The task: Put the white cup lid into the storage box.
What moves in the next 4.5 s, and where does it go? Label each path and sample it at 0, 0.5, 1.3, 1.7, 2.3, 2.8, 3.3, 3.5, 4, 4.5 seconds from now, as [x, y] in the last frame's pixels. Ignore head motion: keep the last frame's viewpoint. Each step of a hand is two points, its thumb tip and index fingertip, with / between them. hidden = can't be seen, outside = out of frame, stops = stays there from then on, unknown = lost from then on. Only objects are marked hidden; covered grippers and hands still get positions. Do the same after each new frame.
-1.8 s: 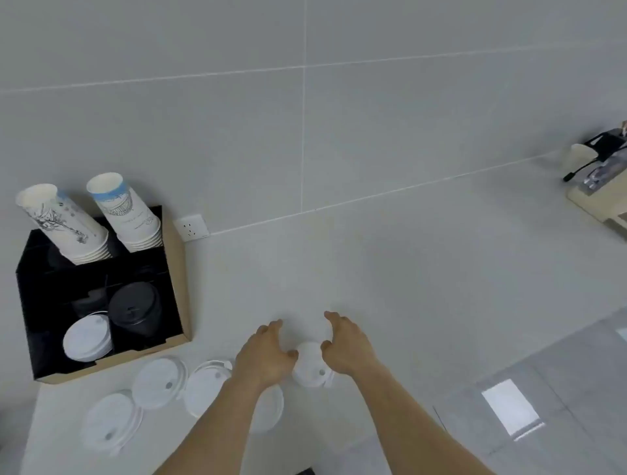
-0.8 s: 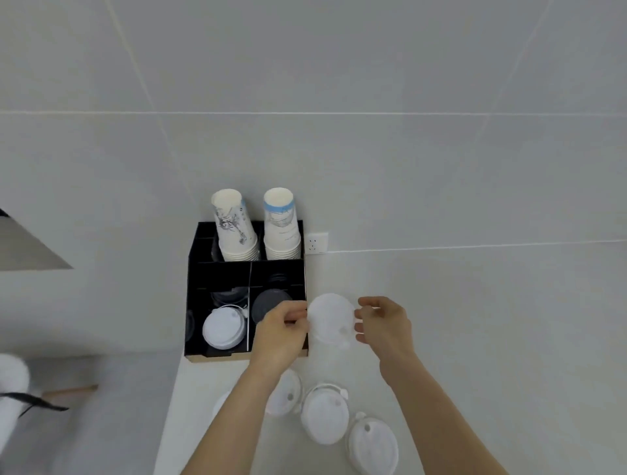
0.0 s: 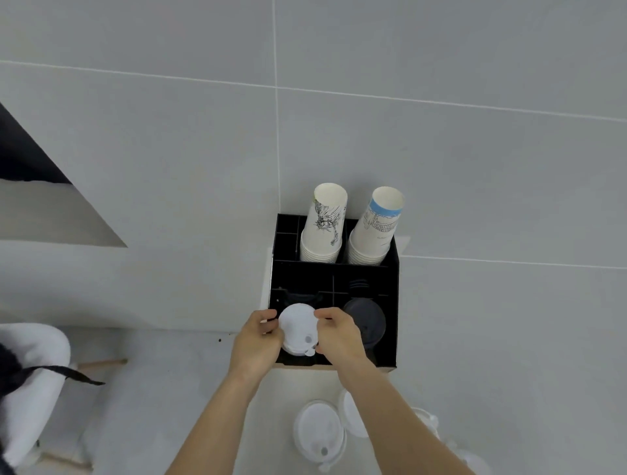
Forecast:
white cup lid: [319, 431] [319, 431] [319, 431] [313, 424] [302, 329] stops
white cup lid: [352, 415] [352, 415] [352, 415] [352, 415] [352, 415] [352, 415] [352, 415] [352, 415] [364, 407] [357, 407]
left hand: [280, 334]/[281, 313] [286, 344]/[285, 316] [295, 433]/[293, 413] [290, 434]/[294, 410] [283, 345]/[288, 318] [296, 345]/[288, 318] [287, 356]/[289, 336] [305, 394]/[313, 387] [360, 431]/[347, 399] [340, 423]/[342, 399]
right hand: [325, 327]/[313, 314] [317, 332]/[311, 316] [351, 435]/[341, 420] [346, 430]/[331, 418] [331, 340]/[318, 324] [323, 341]/[313, 325] [358, 354]/[341, 342] [387, 395]/[368, 390] [394, 415]/[387, 390] [396, 410]/[384, 394]

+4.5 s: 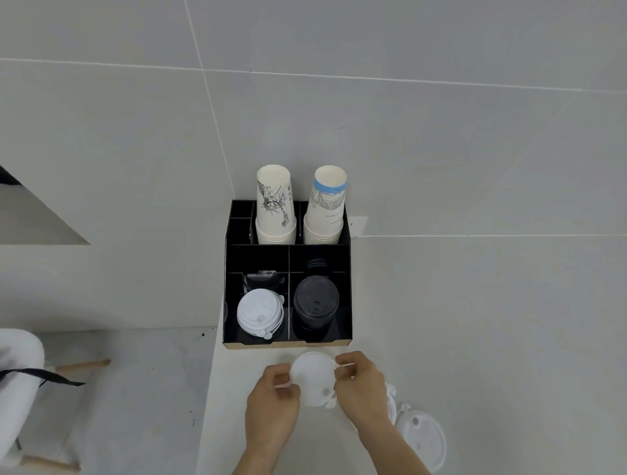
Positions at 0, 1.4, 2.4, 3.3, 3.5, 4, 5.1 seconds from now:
white cup lid: [313, 378] [250, 306] [253, 308] [265, 315] [265, 315] [265, 315] hidden
white cup lid: [390, 404] [390, 404] [390, 404] [365, 403] [365, 403] [358, 381] [260, 308]
left hand: [292, 392]/[294, 370] [240, 327]/[241, 303] [244, 329]/[234, 303] [363, 410]/[352, 392] [369, 421]/[357, 399] [351, 404]/[348, 381] [233, 319]/[237, 293]
right hand: [346, 377]/[336, 364] [279, 312]/[273, 299] [284, 308]/[275, 300] [425, 408]/[403, 389] [418, 414]/[398, 394] [409, 388]/[390, 377] [282, 303]/[269, 297]

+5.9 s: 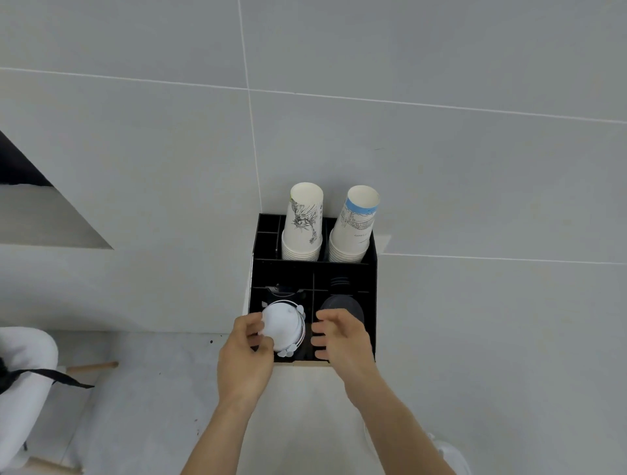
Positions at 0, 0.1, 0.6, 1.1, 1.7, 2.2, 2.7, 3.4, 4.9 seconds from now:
white cup lid: [381, 439] [381, 439] [386, 432] [385, 424] [307, 334] [280, 324] [280, 324] [287, 329] [287, 329]
white cup lid: [454, 458] [454, 458] [454, 458] [454, 458] [454, 458] [454, 458] [454, 458] [454, 458] [356, 367]
left hand: [261, 343]/[263, 317] [276, 354]/[280, 334] [377, 435]/[372, 418] [388, 444]/[380, 418] [283, 336]/[285, 325] [253, 335]/[261, 312] [255, 338]/[259, 313] [388, 416]/[394, 406] [334, 379]/[333, 350]
right hand: [328, 328]/[316, 320] [355, 340]/[340, 332] [437, 423]/[423, 414] [426, 425]/[412, 420] [342, 329]/[330, 325] [304, 316]/[295, 311] [308, 316]/[299, 311] [468, 417]/[452, 410] [398, 359]/[387, 357]

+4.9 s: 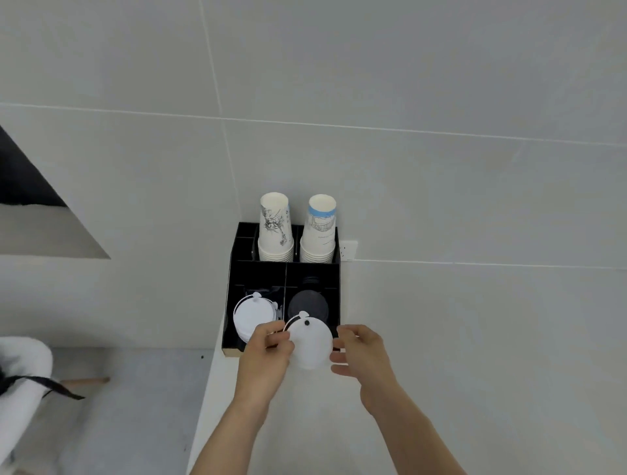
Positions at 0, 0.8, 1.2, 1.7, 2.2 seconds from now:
white cup lid: [309, 342] [252, 314] stops
left hand: [286, 349]/[287, 325] [228, 319]/[231, 302] [231, 320]/[234, 299] [229, 320]/[232, 299] [224, 325]/[227, 302]
right hand: [344, 333]/[335, 333] [276, 300]/[271, 299] [272, 304]/[265, 301] [278, 303]/[270, 298] [287, 303]/[278, 299]

